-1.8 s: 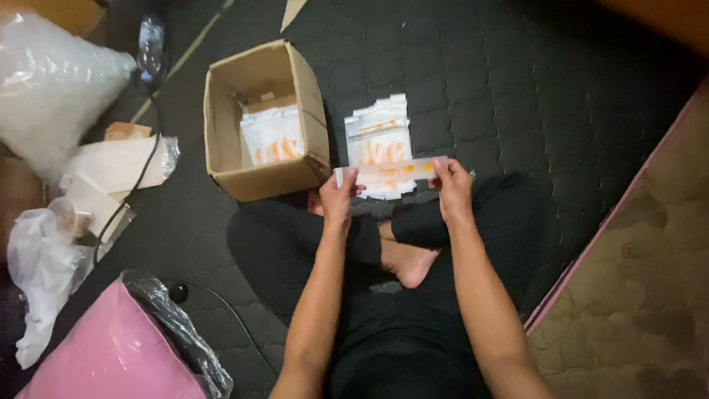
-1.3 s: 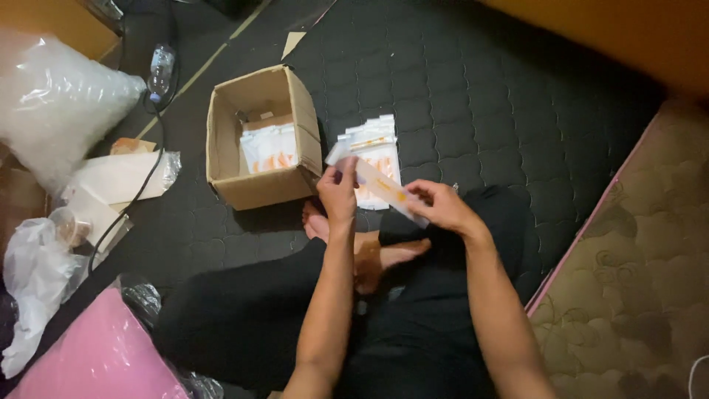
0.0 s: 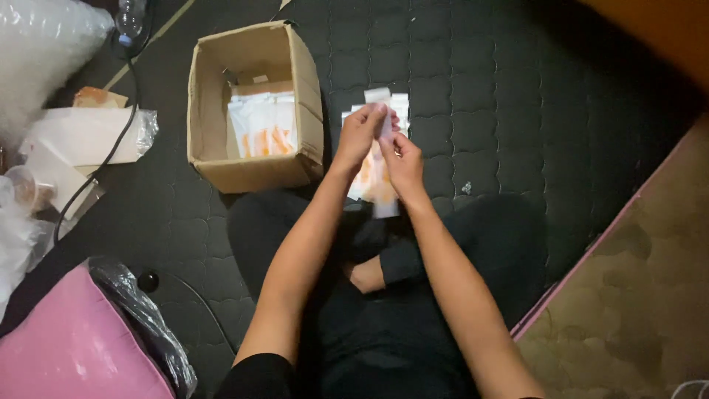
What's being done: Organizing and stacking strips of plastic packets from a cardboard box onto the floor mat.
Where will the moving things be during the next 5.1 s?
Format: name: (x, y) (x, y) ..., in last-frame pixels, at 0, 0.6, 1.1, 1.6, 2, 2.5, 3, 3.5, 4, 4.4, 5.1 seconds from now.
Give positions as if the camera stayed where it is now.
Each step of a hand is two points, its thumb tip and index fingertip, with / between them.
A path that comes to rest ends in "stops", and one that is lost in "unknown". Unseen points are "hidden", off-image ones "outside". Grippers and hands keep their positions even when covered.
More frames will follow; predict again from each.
translucent plastic packet strip with orange print: (382, 153) (396, 135) (405, 147) (394, 154) (392, 158) (391, 155) hidden hidden hidden hidden hidden
narrow clear packet with orange print: (368, 131) (373, 130) (376, 129) (368, 106) (371, 117) (373, 127) (376, 132) stops
translucent plastic packet strip with orange print: hidden hidden hidden hidden hidden hidden hidden hidden (264, 133) (270, 132) (349, 188)
left hand: (389, 103)/(395, 112) (373, 132)/(372, 122) (367, 133)/(365, 127) (363, 122)/(358, 111) (363, 130)/(359, 118) (363, 130)/(361, 126) (282, 103)/(277, 91) (233, 95)/(232, 84) (235, 96)/(238, 88) (237, 98)/(239, 91) (332, 171)/(335, 173)
right hand: (381, 140)/(379, 141) (397, 135)/(395, 130) (411, 143)/(407, 136) (386, 156)/(388, 147) (382, 158)/(390, 140) (386, 150)/(396, 138) (369, 150)/(370, 142) (269, 125)/(284, 125) (278, 119)/(288, 109) (288, 112)/(288, 112) (341, 182)/(340, 180)

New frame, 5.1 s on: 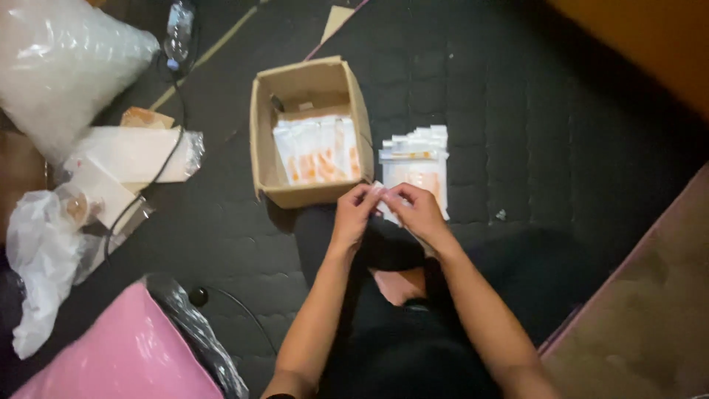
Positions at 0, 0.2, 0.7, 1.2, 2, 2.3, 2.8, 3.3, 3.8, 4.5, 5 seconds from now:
translucent plastic packet strip with orange print: (393, 211) (393, 237) (411, 241) (403, 234) (405, 204) (408, 202) (422, 206) (427, 221) (418, 218) stops
left hand: (378, 193)/(379, 195) (372, 219)/(374, 222) (387, 216)/(387, 219) (381, 216)/(381, 222) (358, 192)/(360, 199) (359, 193)/(361, 200) (369, 211)/(370, 212) (410, 212)/(407, 204) (422, 173)/(421, 174) (422, 165)/(421, 165) (420, 164)/(419, 163)
right hand: (386, 204)/(385, 202) (379, 227)/(381, 225) (392, 220)/(392, 220) (389, 226)/(390, 221) (453, 207)/(453, 202) (457, 205)/(457, 199) (464, 199)/(465, 193) (428, 199)/(438, 177) (414, 227)/(429, 201) (411, 256)/(414, 245) (408, 260)/(410, 253)

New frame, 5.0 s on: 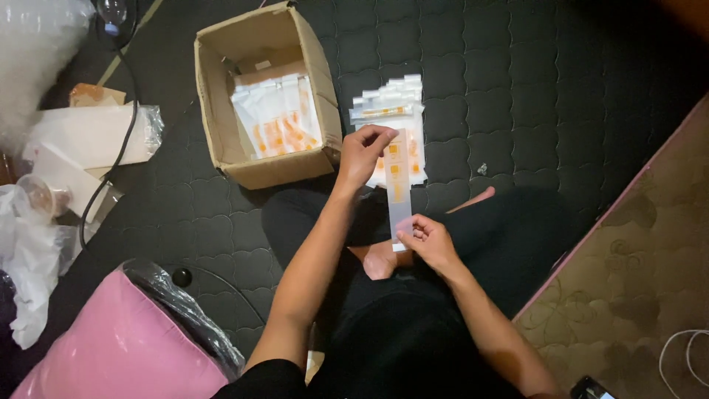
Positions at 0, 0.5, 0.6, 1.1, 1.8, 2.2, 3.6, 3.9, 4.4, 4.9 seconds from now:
translucent plastic packet strip with orange print: (399, 190) (401, 183) (409, 184) (417, 195) (413, 182) (413, 182) (409, 208) (400, 174) (392, 181) (394, 182)
left hand: (394, 135)/(394, 134) (374, 144)/(373, 145) (367, 160)/(365, 158) (384, 198)/(384, 196) (355, 183)/(354, 183) (354, 183)/(354, 183) (396, 173)/(394, 170) (397, 145)/(392, 150) (386, 131)/(383, 135) (391, 132)/(388, 136)
right hand: (396, 236)/(398, 229) (424, 222)/(426, 215) (443, 210)/(445, 206) (391, 197)/(393, 201) (457, 178)/(461, 183) (457, 177)/(459, 181) (402, 179)/(406, 171) (401, 187)/(404, 182) (395, 233)/(398, 229) (398, 235)/(398, 228)

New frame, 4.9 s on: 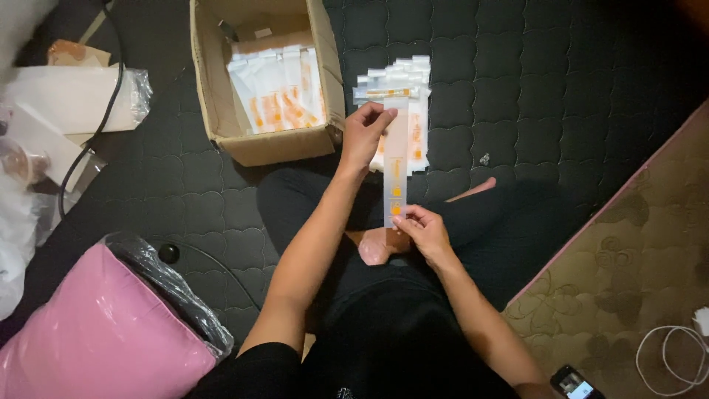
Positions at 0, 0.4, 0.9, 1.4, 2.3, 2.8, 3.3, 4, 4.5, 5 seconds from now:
translucent plastic packet strip with orange print: (395, 164) (392, 165) (405, 202) (405, 194) (400, 169) (401, 169) (403, 171) (429, 173) (414, 166) (416, 166)
left hand: (395, 111)/(393, 116) (391, 113)/(388, 115) (399, 194)/(395, 194) (410, 150)/(410, 150) (405, 105)/(402, 108) (407, 106)/(404, 109) (409, 107)/(406, 110) (389, 171)/(389, 170) (354, 170)/(352, 169) (355, 172)/(354, 171)
right hand: (396, 219)/(395, 211) (395, 225)/(395, 222) (408, 212)/(407, 213) (417, 174)/(403, 165) (404, 220)/(395, 212) (400, 221)/(396, 210) (401, 222)/(400, 209) (401, 177)/(401, 179) (441, 165)/(445, 171) (448, 164)/(455, 170)

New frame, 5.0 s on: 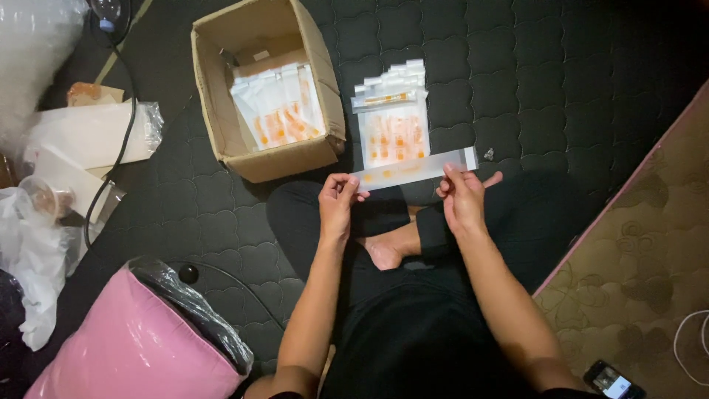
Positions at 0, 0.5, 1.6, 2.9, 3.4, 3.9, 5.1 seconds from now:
translucent plastic packet strip with orange print: (414, 170) (421, 166) (400, 174) (398, 174) (415, 174) (425, 182) (420, 183)
left hand: (354, 180)/(353, 179) (365, 194)/(364, 193) (398, 124)/(395, 129) (397, 130)/(395, 135) (373, 157)/(371, 160) (387, 184)/(387, 183) (380, 210)/(378, 206)
right hand: (447, 165)/(454, 171) (452, 152)/(455, 153) (406, 216)/(408, 214) (407, 222)/(407, 222) (464, 186)/(464, 185) (405, 183)/(408, 186) (460, 156)/(464, 161)

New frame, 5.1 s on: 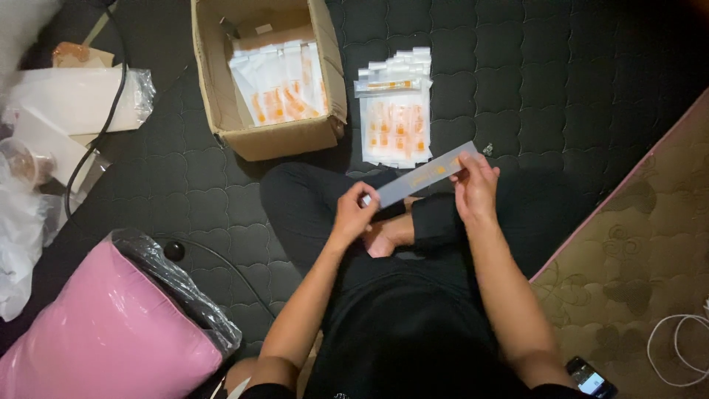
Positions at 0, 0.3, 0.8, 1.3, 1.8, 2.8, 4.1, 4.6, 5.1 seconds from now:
translucent plastic packet strip with orange print: (420, 176) (430, 186) (410, 193) (397, 165) (397, 168) (399, 185) (401, 155) (403, 156) (404, 150)
left hand: (378, 201)/(377, 197) (401, 231)/(401, 226) (412, 151)/(406, 153) (391, 103)/(387, 108) (391, 108)/(388, 112) (396, 167)/(395, 164) (406, 102)/(404, 107) (407, 102)/(405, 107) (410, 108)/(408, 111)
right hand: (462, 151)/(466, 157) (443, 146)/(446, 148) (408, 164)/(410, 163) (403, 200)/(405, 192) (401, 209)/(408, 200) (410, 196)/(416, 196) (401, 206)/(403, 200) (402, 205)/(403, 198) (402, 186)/(403, 183)

